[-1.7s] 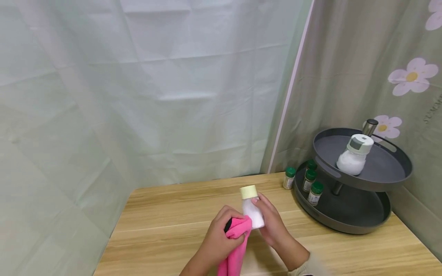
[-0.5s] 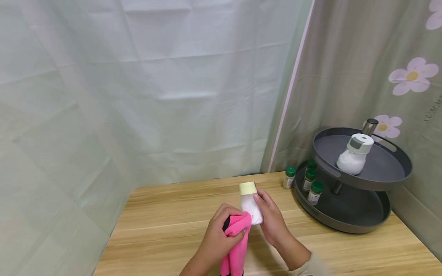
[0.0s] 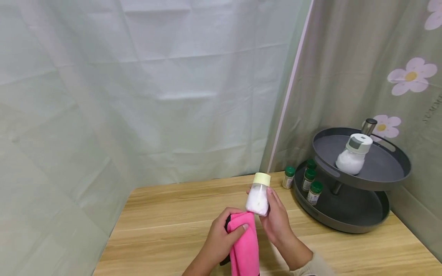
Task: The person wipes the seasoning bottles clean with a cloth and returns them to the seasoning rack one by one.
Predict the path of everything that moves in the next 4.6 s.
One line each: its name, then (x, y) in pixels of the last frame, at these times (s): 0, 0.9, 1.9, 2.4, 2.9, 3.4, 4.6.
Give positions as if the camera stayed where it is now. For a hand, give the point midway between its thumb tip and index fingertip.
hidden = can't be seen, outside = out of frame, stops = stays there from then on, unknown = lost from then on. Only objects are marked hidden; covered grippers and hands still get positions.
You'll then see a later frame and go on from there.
pink cloth with black trim: (244, 245) (233, 236) (237, 243) (233, 238) (236, 243) (236, 242) (227, 237)
white shaker with yellow lid: (259, 195) (254, 197) (256, 197) (255, 200) (255, 199) (255, 198) (333, 148)
left hand: (240, 221) (220, 207) (230, 214) (223, 210) (229, 213) (229, 214) (217, 206)
right hand: (257, 186) (247, 194) (249, 194) (247, 196) (248, 195) (248, 194) (324, 144)

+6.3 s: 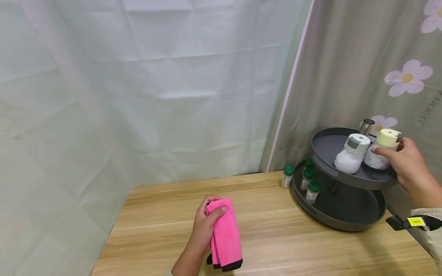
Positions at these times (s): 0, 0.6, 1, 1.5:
white shaker with yellow lid: (382, 150) (381, 153) (375, 156) (375, 156)
right hand: (375, 144) (372, 146) (394, 124) (362, 125)

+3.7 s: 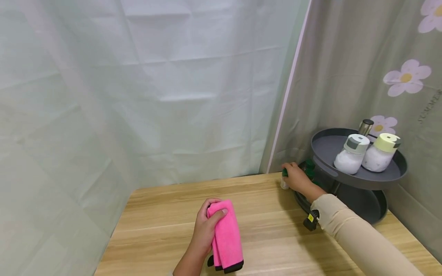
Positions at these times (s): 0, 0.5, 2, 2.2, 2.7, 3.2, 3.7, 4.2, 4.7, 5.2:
pink cloth with black trim: (227, 235) (226, 235) (233, 241) (236, 243) (235, 244) (232, 240) (235, 245) (229, 239) (236, 245) (231, 241)
small green-capped spice bottle: (285, 179) (273, 177) (248, 213) (251, 210) (251, 208) (246, 216) (252, 210) (244, 216) (251, 209) (244, 213)
left hand: (217, 206) (217, 206) (230, 215) (236, 220) (236, 221) (229, 214) (238, 226) (226, 212) (239, 222) (229, 214)
right hand: (275, 172) (267, 167) (236, 196) (239, 195) (240, 193) (235, 199) (244, 195) (234, 198) (240, 195) (235, 197)

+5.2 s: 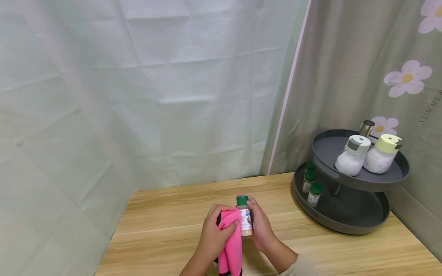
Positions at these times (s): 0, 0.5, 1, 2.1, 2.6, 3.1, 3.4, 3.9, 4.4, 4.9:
pink cloth with black trim: (231, 244) (234, 244) (235, 245) (235, 246) (231, 240) (224, 235) (220, 233) (212, 238) (210, 237) (207, 239)
small green-capped spice bottle: (244, 215) (247, 215) (248, 212) (248, 207) (240, 211) (239, 213) (240, 212) (241, 216) stops
left hand: (229, 217) (231, 217) (235, 221) (235, 222) (225, 212) (217, 207) (214, 206) (211, 210) (212, 211) (212, 214)
right hand: (235, 199) (236, 199) (236, 197) (240, 195) (232, 198) (228, 200) (228, 202) (225, 212) stops

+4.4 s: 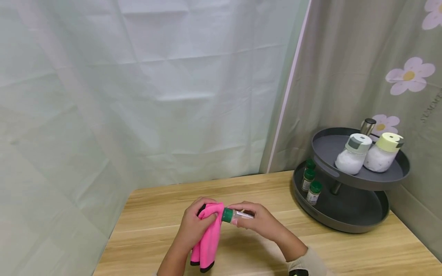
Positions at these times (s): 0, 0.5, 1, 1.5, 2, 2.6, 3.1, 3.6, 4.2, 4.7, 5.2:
pink cloth with black trim: (209, 236) (206, 238) (206, 238) (206, 239) (207, 239) (207, 238) (206, 239) (206, 238) (212, 234) (220, 239) (223, 240)
small green-capped spice bottle: (238, 218) (240, 216) (237, 219) (237, 220) (239, 215) (236, 221) (239, 217) (238, 222) (241, 206) (246, 197) (248, 196)
left hand: (211, 210) (211, 213) (210, 212) (211, 213) (211, 212) (210, 212) (210, 213) (210, 212) (211, 208) (219, 212) (222, 214)
right hand: (224, 215) (225, 214) (224, 217) (223, 217) (225, 213) (222, 218) (224, 213) (223, 216) (230, 204) (240, 192) (241, 193)

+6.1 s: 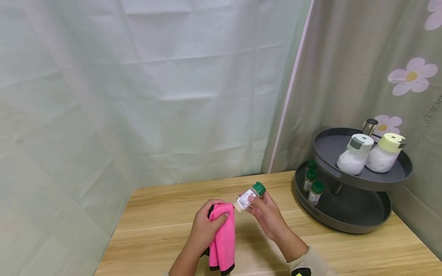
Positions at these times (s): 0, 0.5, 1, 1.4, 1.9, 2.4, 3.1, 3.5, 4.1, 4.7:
pink cloth with black trim: (223, 238) (225, 242) (223, 239) (224, 242) (223, 239) (224, 242) (224, 240) (224, 241) (216, 233) (195, 235)
small green-capped spice bottle: (249, 197) (249, 196) (249, 197) (248, 197) (248, 197) (248, 197) (249, 197) (249, 197) (268, 191) (303, 193)
left hand: (220, 210) (225, 215) (222, 212) (225, 216) (221, 211) (225, 215) (223, 213) (224, 214) (211, 206) (188, 207)
right hand: (242, 193) (242, 192) (242, 193) (242, 192) (241, 192) (241, 192) (242, 193) (242, 193) (259, 187) (293, 188)

